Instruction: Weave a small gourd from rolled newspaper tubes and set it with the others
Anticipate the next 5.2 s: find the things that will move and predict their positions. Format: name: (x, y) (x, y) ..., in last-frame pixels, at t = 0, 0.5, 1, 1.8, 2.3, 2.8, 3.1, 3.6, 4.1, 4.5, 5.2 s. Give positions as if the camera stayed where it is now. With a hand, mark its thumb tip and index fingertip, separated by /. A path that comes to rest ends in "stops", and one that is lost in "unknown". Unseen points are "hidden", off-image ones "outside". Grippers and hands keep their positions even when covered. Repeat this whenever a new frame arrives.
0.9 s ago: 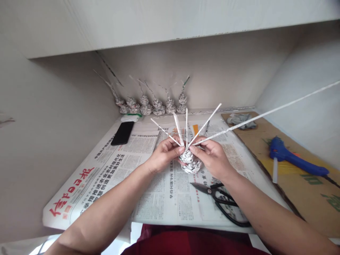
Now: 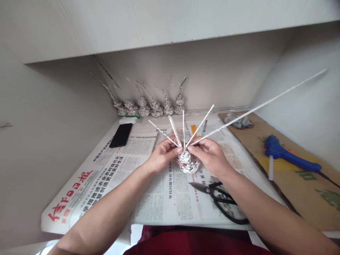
woven newspaper gourd: (188, 161) (184, 156) (181, 154) (176, 150) (178, 158) stops
black scissors: (216, 195) (216, 195) (216, 195) (218, 195) (203, 196) (199, 184) (197, 182) (196, 181) (196, 176) (200, 178) (195, 180)
left hand: (185, 150)/(183, 148) (182, 146)/(177, 141) (177, 141)/(174, 136) (170, 138)/(169, 133) (178, 146)/(174, 141) (180, 149)/(175, 143) (181, 151)/(176, 143) (183, 152)/(175, 145) (182, 150)/(175, 144) (179, 147)/(173, 142) (181, 150)/(174, 143)
right hand: (187, 147)/(189, 146) (197, 142)/(201, 147) (238, 184)/(234, 181) (229, 200)/(230, 197) (205, 199)/(196, 203) (198, 178)/(189, 191) (194, 176)/(187, 191) (191, 176)/(187, 191) (189, 173)/(192, 188) (199, 171)/(193, 188) (196, 172)/(186, 188)

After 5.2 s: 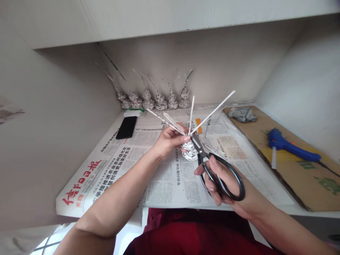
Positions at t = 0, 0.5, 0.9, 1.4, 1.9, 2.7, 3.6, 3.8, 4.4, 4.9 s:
woven newspaper gourd: (189, 149) (191, 149) (188, 148) (187, 150) (186, 149) (190, 149) (193, 151) (196, 152) (195, 153) (193, 153)
black scissors: (209, 164) (207, 163) (221, 158) (228, 150) (232, 151) (237, 152) stops
left hand: (192, 139)/(183, 133) (193, 139)/(185, 134) (191, 137)/(184, 133) (193, 138)/(186, 134) (191, 137)/(185, 133) (192, 137)/(189, 136) (192, 139)/(189, 137) (194, 141)/(189, 138) (195, 144)/(193, 142) (196, 149)/(187, 141)
right hand: (208, 157)/(197, 173) (202, 159)/(198, 174) (216, 159)/(222, 166) (223, 149)/(219, 146) (189, 133)/(190, 133) (193, 135)/(194, 137) (195, 136)/(198, 139) (195, 136)/(198, 140) (194, 140)/(197, 141) (194, 143)/(197, 144)

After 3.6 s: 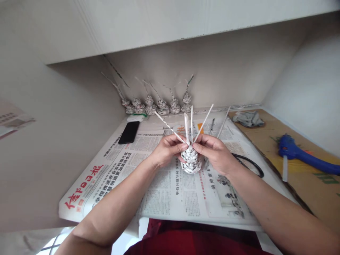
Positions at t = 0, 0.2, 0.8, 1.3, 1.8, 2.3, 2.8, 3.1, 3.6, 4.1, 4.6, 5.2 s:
woven newspaper gourd: (191, 159) (194, 161) (192, 162) (191, 162) (189, 162) (190, 156) (191, 154) (194, 150) (197, 144) stops
left hand: (190, 147)/(188, 144) (191, 149)/(187, 145) (193, 152)/(190, 150) (194, 157)/(184, 149) (193, 155)/(186, 147) (197, 148)/(191, 143) (200, 142)/(192, 142) (200, 138)/(195, 138) (201, 133)/(196, 133) (198, 134)/(192, 132) stops
right hand: (192, 144)/(196, 147) (192, 144)/(196, 148) (192, 148)/(195, 149) (192, 152)/(194, 152) (193, 154)/(193, 152) (195, 143)/(196, 145) (197, 140)/(195, 142) (199, 136)/(200, 140) (203, 133)/(201, 134) (201, 135)/(200, 137) stops

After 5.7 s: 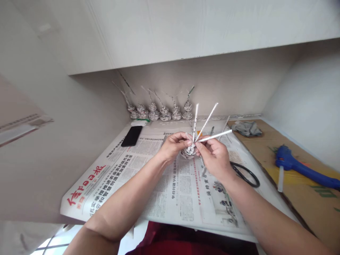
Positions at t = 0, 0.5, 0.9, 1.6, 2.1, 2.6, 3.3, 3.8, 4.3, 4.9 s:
left hand: (195, 143)/(191, 140) (195, 143)/(196, 141) (196, 142)/(193, 142) (196, 141)/(192, 141) (197, 141)/(193, 142) (196, 142)/(192, 142) (198, 143)/(193, 142) (197, 143)/(192, 142) (198, 144)/(194, 143) (198, 146)/(197, 146)
right hand: (195, 142)/(196, 142) (197, 141)/(197, 141) (195, 141)/(196, 142) (197, 141)/(197, 143) (197, 143)/(196, 141) (198, 143)/(197, 141) (198, 138)/(200, 140) (200, 137)/(202, 137) (201, 140)/(207, 128) (200, 142)/(198, 146)

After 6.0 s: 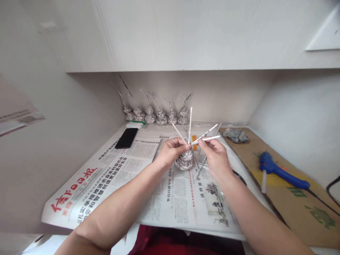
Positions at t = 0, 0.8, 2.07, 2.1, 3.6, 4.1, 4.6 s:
right hand: (199, 140)/(200, 140) (194, 145)/(195, 145) (191, 150)/(191, 148) (191, 150)/(191, 148) (193, 147)/(195, 147) stops

